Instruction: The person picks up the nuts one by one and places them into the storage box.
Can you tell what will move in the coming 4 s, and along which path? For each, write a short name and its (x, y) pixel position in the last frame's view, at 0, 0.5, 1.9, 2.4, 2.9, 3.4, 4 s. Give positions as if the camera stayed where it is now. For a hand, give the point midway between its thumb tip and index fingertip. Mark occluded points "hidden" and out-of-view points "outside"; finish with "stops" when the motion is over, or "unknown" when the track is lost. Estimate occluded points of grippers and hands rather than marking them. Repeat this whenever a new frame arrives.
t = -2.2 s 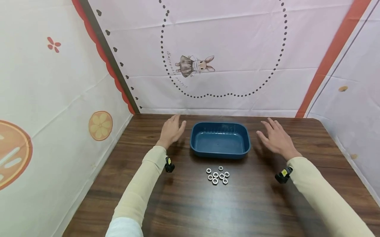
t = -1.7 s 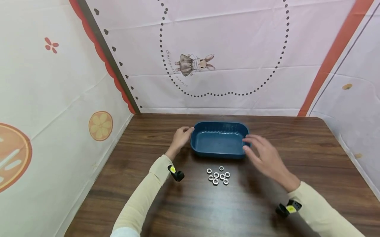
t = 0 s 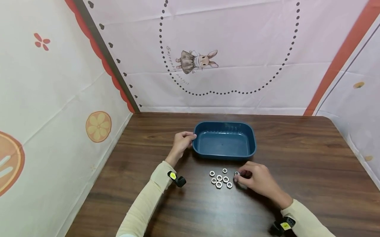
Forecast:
silver hex nut: (236, 174) (239, 138) (206, 136) stops
silver hex nut: (229, 185) (229, 185) (229, 185) (229, 185) (229, 185) (230, 186) (235, 177)
right hand: (235, 176) (236, 141) (205, 139) (216, 124) (228, 182) (228, 189) (234, 179)

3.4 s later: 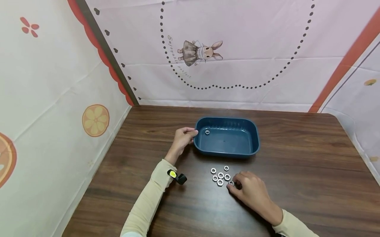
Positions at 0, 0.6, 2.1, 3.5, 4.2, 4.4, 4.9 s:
silver hex nut: (232, 184) (238, 175) (214, 130) stops
silver hex nut: (227, 177) (227, 177) (227, 177) (227, 177) (227, 177) (229, 177) (236, 167)
right hand: (230, 187) (236, 177) (211, 133) (228, 174) (227, 181) (228, 181) (234, 169)

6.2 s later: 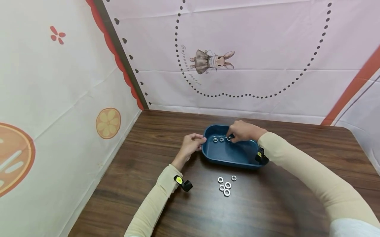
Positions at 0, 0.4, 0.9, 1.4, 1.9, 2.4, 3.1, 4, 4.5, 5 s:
silver hex nut: (234, 178) (234, 178) (234, 178) (234, 178) (234, 178) (234, 178) (239, 171) (233, 136) (235, 139) (235, 140)
right hand: (226, 140) (226, 141) (232, 146) (236, 183) (232, 182) (234, 181) (237, 173) (230, 137) (231, 141) (233, 142)

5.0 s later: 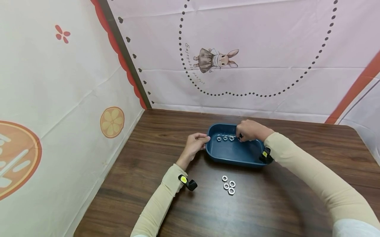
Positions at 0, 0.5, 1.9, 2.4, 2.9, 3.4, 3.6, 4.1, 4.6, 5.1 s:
silver hex nut: (232, 191) (232, 191) (232, 191) (238, 185) (238, 149) (225, 138) (221, 139) (218, 143) stops
right hand: (237, 141) (237, 127) (231, 194) (237, 187) (235, 152) (220, 141) (217, 142) (215, 145) (228, 145) (232, 190)

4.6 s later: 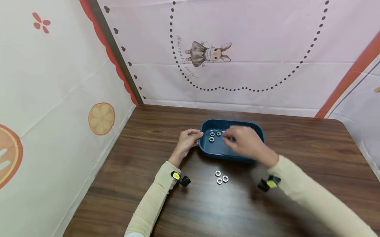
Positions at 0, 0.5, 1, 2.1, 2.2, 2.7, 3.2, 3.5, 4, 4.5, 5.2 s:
silver hex nut: (225, 178) (225, 178) (225, 178) (239, 156) (238, 149) (223, 132) (220, 139) stops
right hand: (221, 140) (225, 185) (223, 184) (235, 159) (234, 151) (221, 133) (216, 140) (217, 140) (226, 133) (221, 178) (217, 182)

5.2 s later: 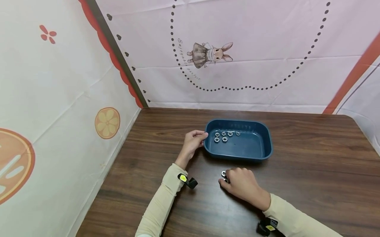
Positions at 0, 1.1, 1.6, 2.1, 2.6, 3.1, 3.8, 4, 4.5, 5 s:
silver hex nut: (226, 180) (244, 143) (237, 133) (232, 138) stops
silver hex nut: (224, 174) (224, 174) (224, 174) (224, 174) (224, 174) (224, 174) (224, 173) (224, 173) (227, 175) (242, 145)
right hand: (224, 183) (241, 146) (232, 135) (229, 141) (226, 136) (226, 166) (221, 177) (221, 176) (225, 178) (239, 150)

